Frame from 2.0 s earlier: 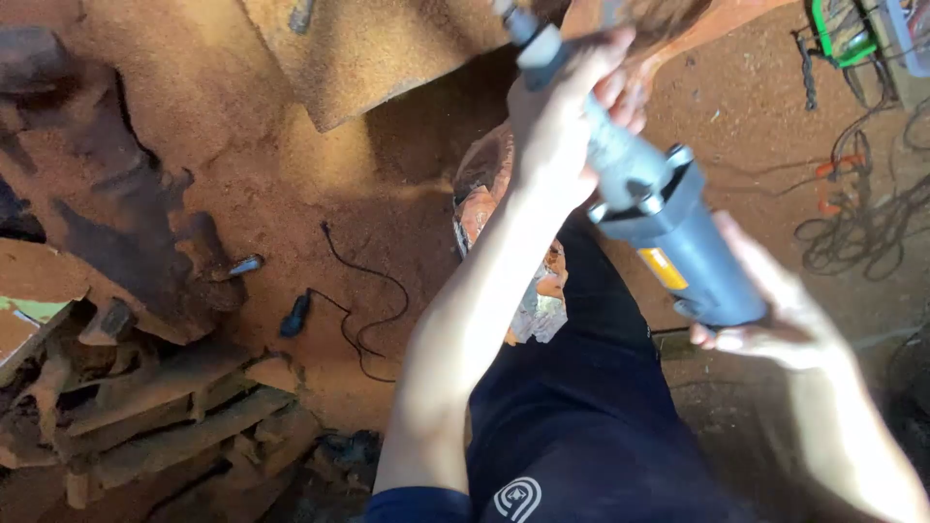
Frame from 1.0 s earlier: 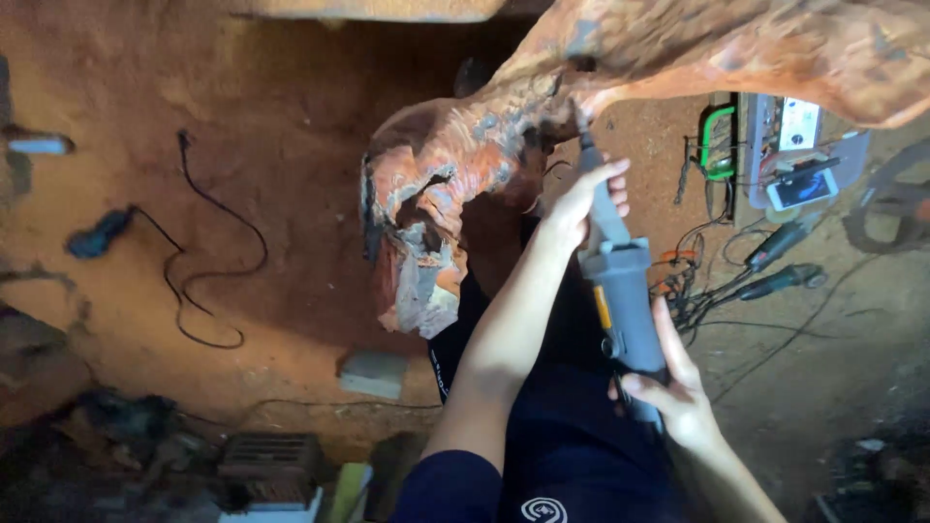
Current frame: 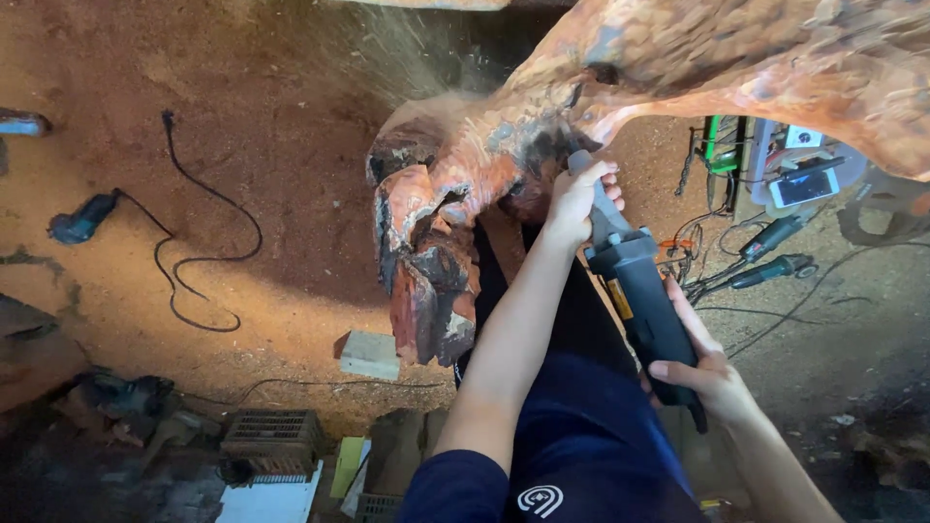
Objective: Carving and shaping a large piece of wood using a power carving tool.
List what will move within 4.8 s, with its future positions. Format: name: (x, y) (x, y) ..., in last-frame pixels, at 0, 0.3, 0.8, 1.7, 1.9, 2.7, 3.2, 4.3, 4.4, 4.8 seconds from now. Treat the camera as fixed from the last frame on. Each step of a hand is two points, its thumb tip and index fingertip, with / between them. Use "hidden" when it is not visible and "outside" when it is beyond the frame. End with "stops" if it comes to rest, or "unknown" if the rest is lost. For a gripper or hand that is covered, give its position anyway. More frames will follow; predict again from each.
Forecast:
gray electric die grinder with orange label: (623, 257) (635, 256) (637, 248) (642, 240) (642, 235) (630, 238) (634, 228) (560, 255) (550, 246) (543, 239)
left hand: (616, 162)/(606, 171) (616, 160)/(610, 171) (609, 155)/(611, 161) (602, 153)/(599, 160) (600, 150)/(600, 155) (608, 143)/(604, 152) (604, 139)/(604, 142) (588, 170)/(573, 174) (589, 167)/(572, 169) (592, 161)/(579, 169)
right hand: (651, 368)/(675, 282) (679, 356)/(680, 270) (696, 344)/(684, 258) (711, 330)/(686, 246) (718, 325)/(689, 244) (658, 338)/(671, 255) (677, 327)/(676, 236) (540, 360)/(590, 290) (516, 349)/(574, 286) (499, 331)/(567, 276)

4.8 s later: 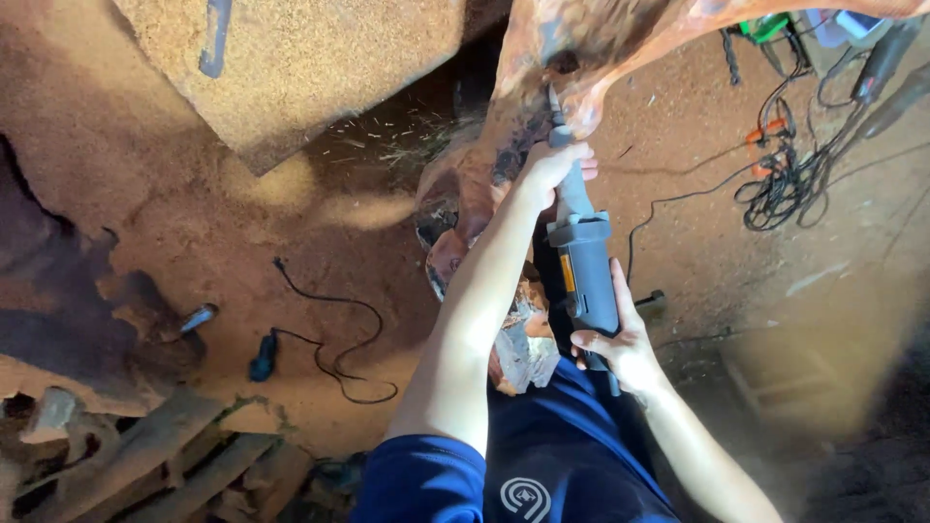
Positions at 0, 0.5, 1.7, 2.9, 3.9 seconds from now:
gray electric die grinder with orange label: (580, 235) (581, 235) (570, 226) (613, 245) (692, 215)
left hand: (593, 141)/(589, 149) (590, 155)/(583, 153) (580, 142)/(577, 151) (605, 162)/(591, 169) (651, 124)/(643, 130)
right hand: (572, 339)/(613, 262) (577, 337)/(613, 260) (558, 326)/(598, 253) (624, 355)/(651, 270) (734, 334)/(735, 232)

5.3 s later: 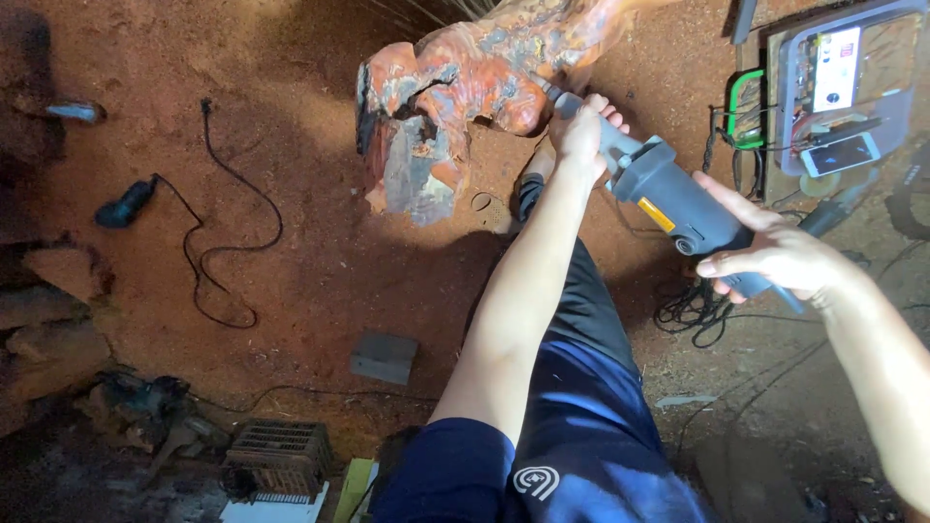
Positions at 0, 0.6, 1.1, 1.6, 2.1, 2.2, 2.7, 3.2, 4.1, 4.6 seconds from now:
gray electric die grinder with orange label: (644, 171) (605, 179) (585, 191) (583, 193) (615, 164) (609, 167) (590, 186) (564, 257) (625, 85) (622, 89)
left hand: (606, 98)/(601, 107) (581, 99)/(577, 103) (574, 108)/(569, 117) (566, 109)/(559, 116) (582, 93)/(581, 98) (576, 94)/(577, 99) (568, 107)/(565, 113) (568, 162)/(585, 157) (543, 56)/(545, 56) (544, 57)/(550, 62)
right hand: (706, 274)/(694, 174) (636, 289)/(649, 189) (602, 298)/(624, 215) (613, 298)/(630, 217) (660, 267)/(660, 164) (650, 269)/(652, 168) (610, 284)/(623, 197) (575, 337)/(589, 263) (704, 127)/(672, 69) (694, 133)/(669, 72)

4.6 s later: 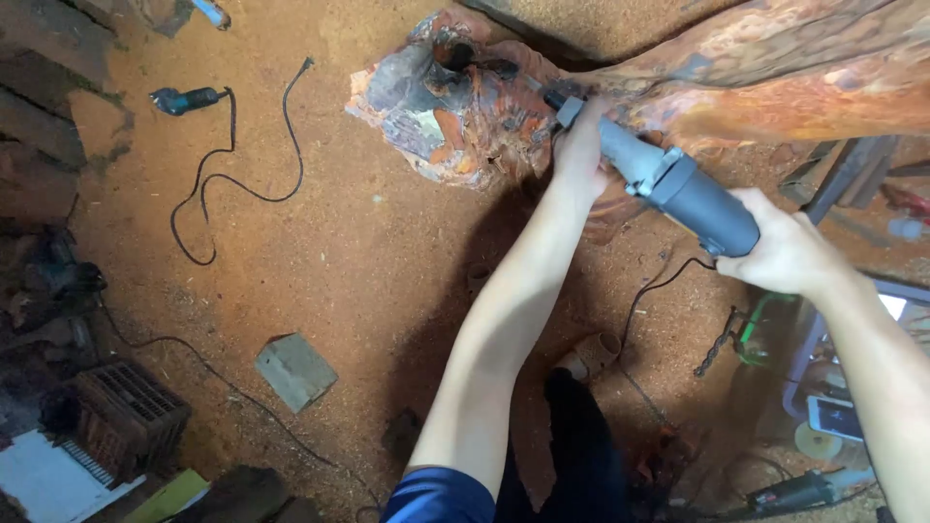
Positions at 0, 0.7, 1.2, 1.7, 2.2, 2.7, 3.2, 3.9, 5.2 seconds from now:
gray electric die grinder with orange label: (668, 180) (671, 160) (660, 251) (662, 217) (651, 185) (650, 183) (651, 181) (643, 177) (647, 174)
left hand: (609, 101)/(612, 116) (594, 92)/(595, 97) (637, 233)/(609, 237) (632, 180)/(654, 176) (607, 132)/(622, 128) (608, 133)/(610, 145) (609, 132)/(608, 142) stops
right hand: (723, 265)/(722, 196) (734, 246)/(720, 168) (639, 336)/(649, 302) (700, 275)/(735, 218) (695, 257)/(718, 189) (695, 250)/(715, 184) (698, 245)/(711, 179) (679, 251)/(699, 188) (689, 239)/(704, 173)

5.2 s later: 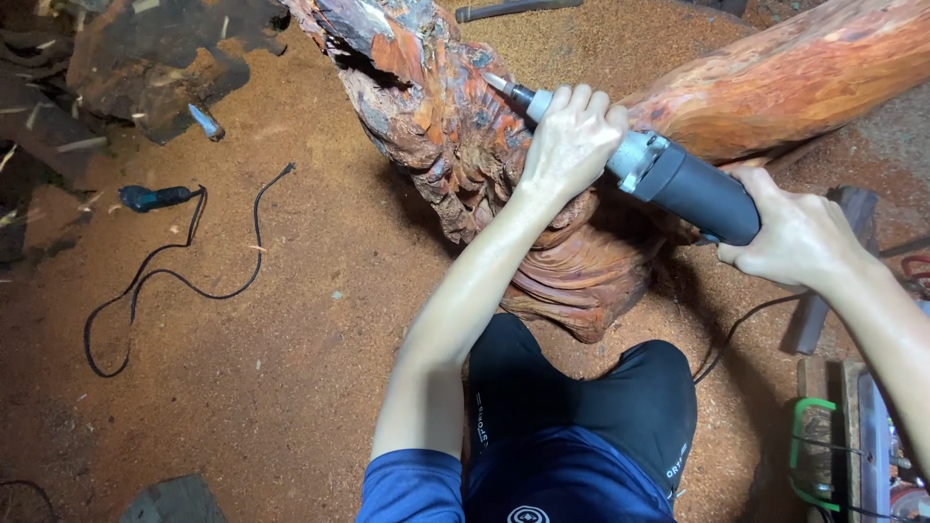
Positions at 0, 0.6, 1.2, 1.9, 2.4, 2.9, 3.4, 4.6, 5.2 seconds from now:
gray electric die grinder with orange label: (658, 170) (664, 175) (657, 172) (655, 170) (657, 171) (661, 173) (652, 148) (660, 157) (649, 150)
left hand: (602, 113)/(602, 125) (602, 122)/(601, 136) (605, 118)/(607, 117) (599, 117)/(604, 114) (596, 114)/(603, 117) (597, 113)/(601, 124) (580, 93)/(593, 98) (590, 105)/(589, 124) (586, 131)/(604, 105)
right hand: (726, 251)/(725, 172) (735, 245)/(730, 171) (715, 262)/(728, 188) (721, 256)/(718, 181) (727, 249)/(721, 173) (730, 247)/(724, 172) (735, 227)/(736, 147) (756, 228)/(748, 138) (727, 252)/(733, 167)

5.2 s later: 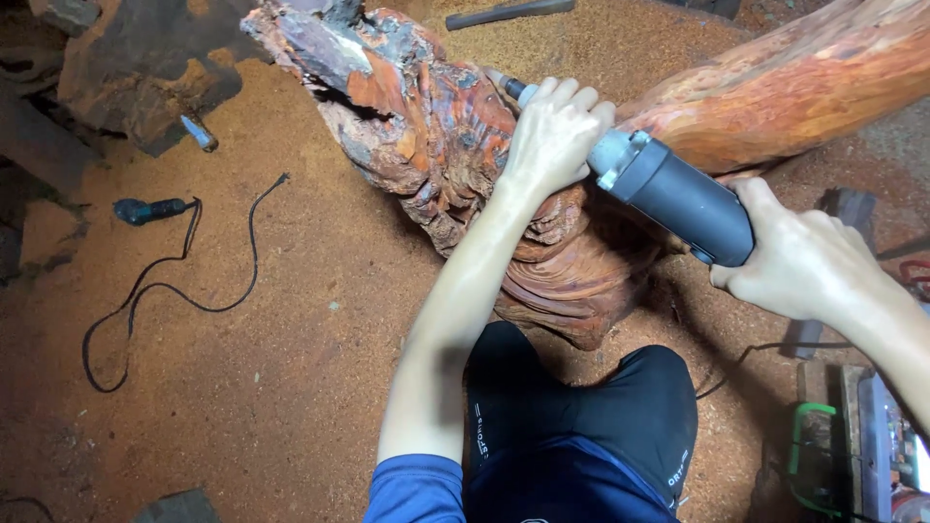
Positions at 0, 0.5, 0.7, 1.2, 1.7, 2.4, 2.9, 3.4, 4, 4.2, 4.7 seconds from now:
gray electric die grinder with orange label: (639, 170) (638, 171) (637, 171) (637, 173) (634, 149) (634, 148) (634, 148) (631, 127) (632, 186) (652, 208) (554, 229)
left hand: (576, 148)/(593, 123) (568, 123)/(588, 122) (570, 120)/(586, 123) (573, 112)/(582, 122) (570, 127)/(589, 96) (568, 114)/(580, 96) (575, 114)/(581, 98) (562, 104)/(574, 89) (605, 101)/(628, 87) (563, 154)/(560, 135) (525, 103)/(536, 94)
right hand: (719, 275)/(724, 188) (711, 274)/(728, 195) (709, 272)/(730, 196) (712, 266)/(719, 182) (728, 242)/(735, 171) (722, 237)/(729, 161) (724, 235)/(726, 156) (727, 218)/(739, 149) (660, 313)/(669, 249) (679, 352)/(634, 332) (637, 401)/(637, 266)

